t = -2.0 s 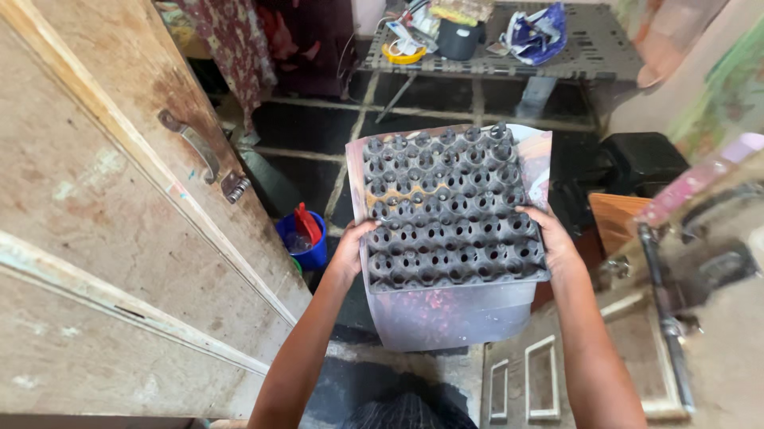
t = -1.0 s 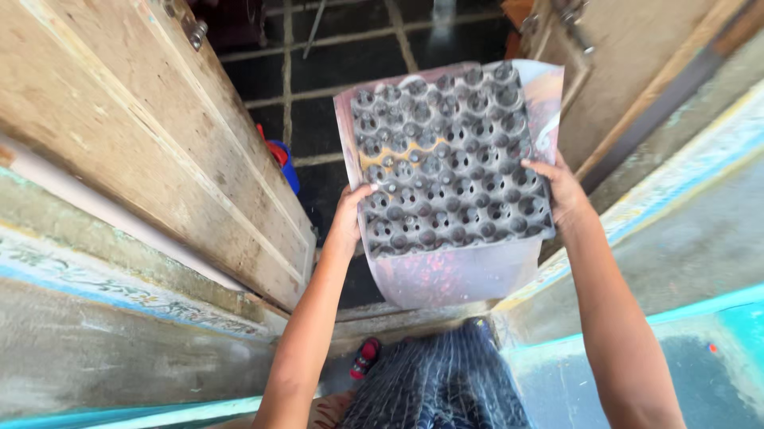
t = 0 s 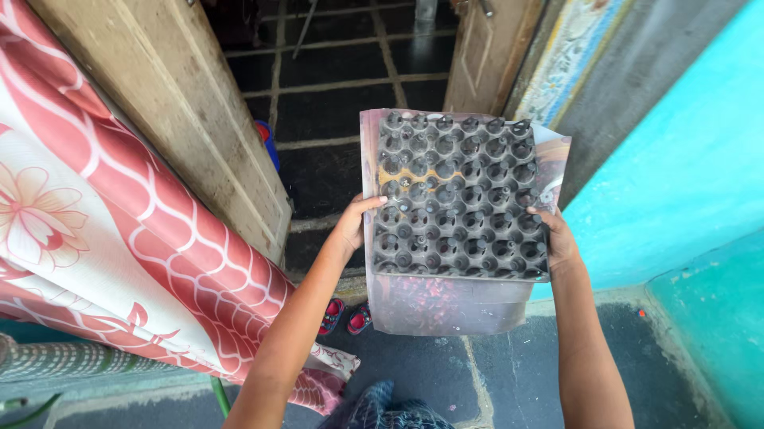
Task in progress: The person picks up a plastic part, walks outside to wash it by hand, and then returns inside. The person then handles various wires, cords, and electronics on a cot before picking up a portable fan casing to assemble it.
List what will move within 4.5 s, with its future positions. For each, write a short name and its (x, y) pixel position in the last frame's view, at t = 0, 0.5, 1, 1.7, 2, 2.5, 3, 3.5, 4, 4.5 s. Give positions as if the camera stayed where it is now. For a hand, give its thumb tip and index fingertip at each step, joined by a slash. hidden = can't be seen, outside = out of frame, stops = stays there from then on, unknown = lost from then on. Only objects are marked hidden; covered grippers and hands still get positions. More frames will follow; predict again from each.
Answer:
black egg tray with printed plastic mats: (456, 212) (509, 289) (629, 342) outside outside outside outside outside outside outside
left hand: (384, 201)/(393, 191) (424, 257)/(432, 248) (526, 278)/(536, 277) outside outside outside outside outside outside outside
right hand: (530, 213)/(525, 192) (591, 299)/(592, 270) (727, 374)/(727, 343) outside outside outside outside outside outside outside

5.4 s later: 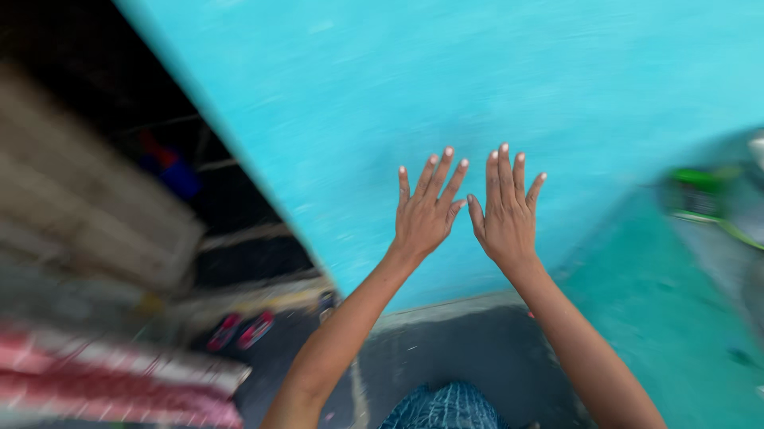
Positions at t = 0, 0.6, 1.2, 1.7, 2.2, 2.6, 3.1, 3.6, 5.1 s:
left hand: (465, 199)/(466, 163) (243, 206)/(217, 176) (211, 132)/(195, 111) (213, 90)/(203, 73) (243, 35)/(236, 17) (258, 10)/outside outside outside outside
right hand: (470, 196)/(496, 155) (242, 210)/(243, 170) (233, 125)/(243, 96) (237, 88)/(245, 61) (262, 34)/(266, 4) (277, 9)/outside outside outside outside

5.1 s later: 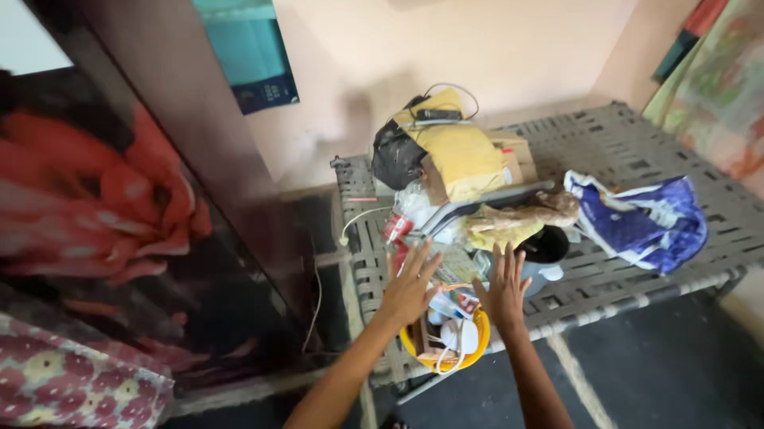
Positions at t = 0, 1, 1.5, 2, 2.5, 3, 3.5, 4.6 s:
pair of bent grey and black plastic pipes: (483, 201) (483, 201) (483, 201) (483, 201) (464, 256) (465, 249) (468, 246) (458, 294)
left hand: (440, 289)/(440, 253) (386, 250)/(397, 217) (389, 257)/(407, 227) (376, 269)/(397, 251) (385, 264)/(406, 249) (404, 258)/(424, 241) (415, 248)/(439, 214) (434, 286)/(455, 261)
right hand: (472, 280)/(497, 244) (424, 273)/(455, 252) (415, 279)/(449, 259) (397, 291)/(427, 280) (392, 278)/(424, 290) (413, 276)/(434, 282) (426, 266)/(451, 262) (380, 303)/(448, 281)

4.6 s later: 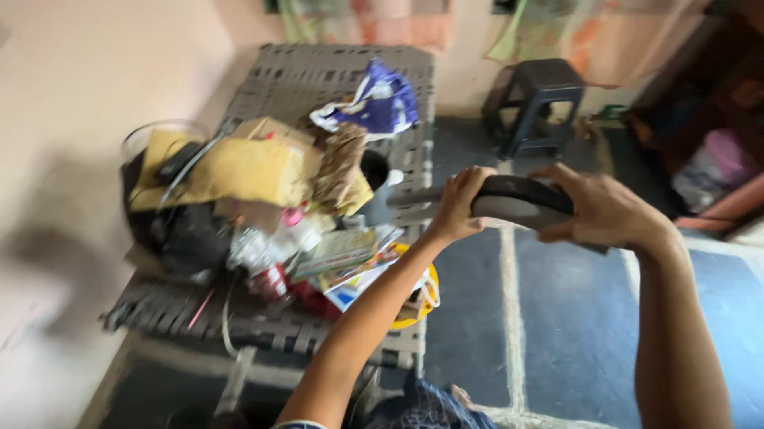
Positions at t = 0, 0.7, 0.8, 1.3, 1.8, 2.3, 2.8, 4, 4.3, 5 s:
pair of bent grey and black plastic pipes: (495, 200) (650, 148) (679, 141) (762, 116) outside outside outside outside outside outside
left hand: (491, 212)/(494, 178) (594, 174)/(585, 143) (618, 168)/(606, 134) (727, 139)/(686, 116) (745, 113)/(713, 93) outside outside outside outside outside
right hand: (539, 239)/(537, 177) (574, 218)/(582, 185) (582, 214)/(589, 186) (638, 192)/(639, 187) (657, 163)/(656, 160) (727, 137)/(729, 132) outside outside outside outside

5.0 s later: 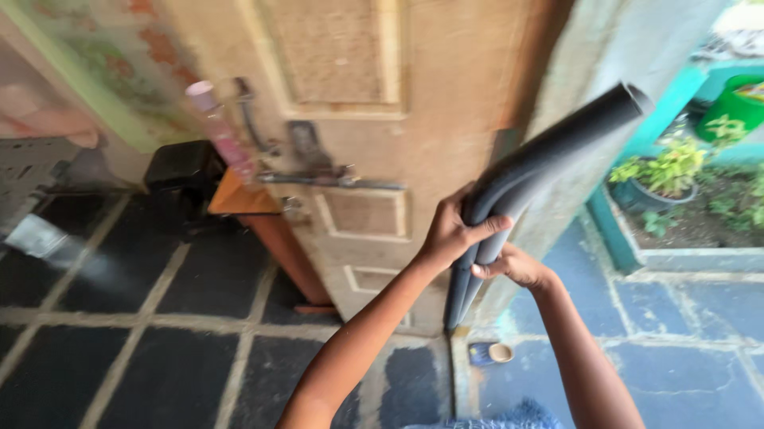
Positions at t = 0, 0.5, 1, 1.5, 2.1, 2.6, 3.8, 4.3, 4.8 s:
pair of bent grey and black plastic pipes: (489, 209) (611, 216) (661, 220) (718, 226) outside outside outside outside outside
left hand: (508, 221)/(500, 191) (719, 232)/(701, 201) outside outside outside outside outside outside (758, 119)/(763, 112)
right hand: (473, 271)/(466, 254) (614, 266)/(602, 240) (679, 252)/(673, 234) (739, 243)/(735, 233) outside outside outside outside (763, 100)/(754, 107)

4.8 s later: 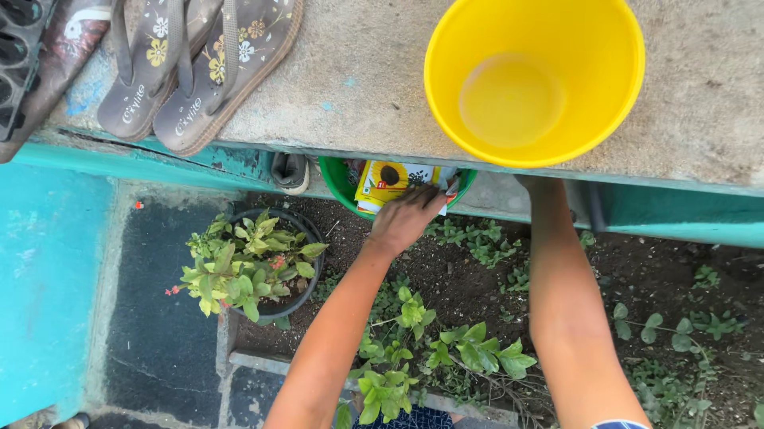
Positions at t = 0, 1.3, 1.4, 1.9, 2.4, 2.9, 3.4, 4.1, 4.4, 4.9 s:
pair of bent grey and black plastic pipes: (593, 205) (554, 162) (554, 162) (554, 162) (554, 162) hidden hidden hidden hidden hidden
left hand: (424, 207)/(441, 192) (416, 360)/(404, 300) (377, 401)/(352, 339) outside outside outside outside outside outside outside
right hand: (534, 116)/(538, 116) (482, 367)/(517, 322) (436, 407)/(465, 365) outside outside outside outside outside outside outside

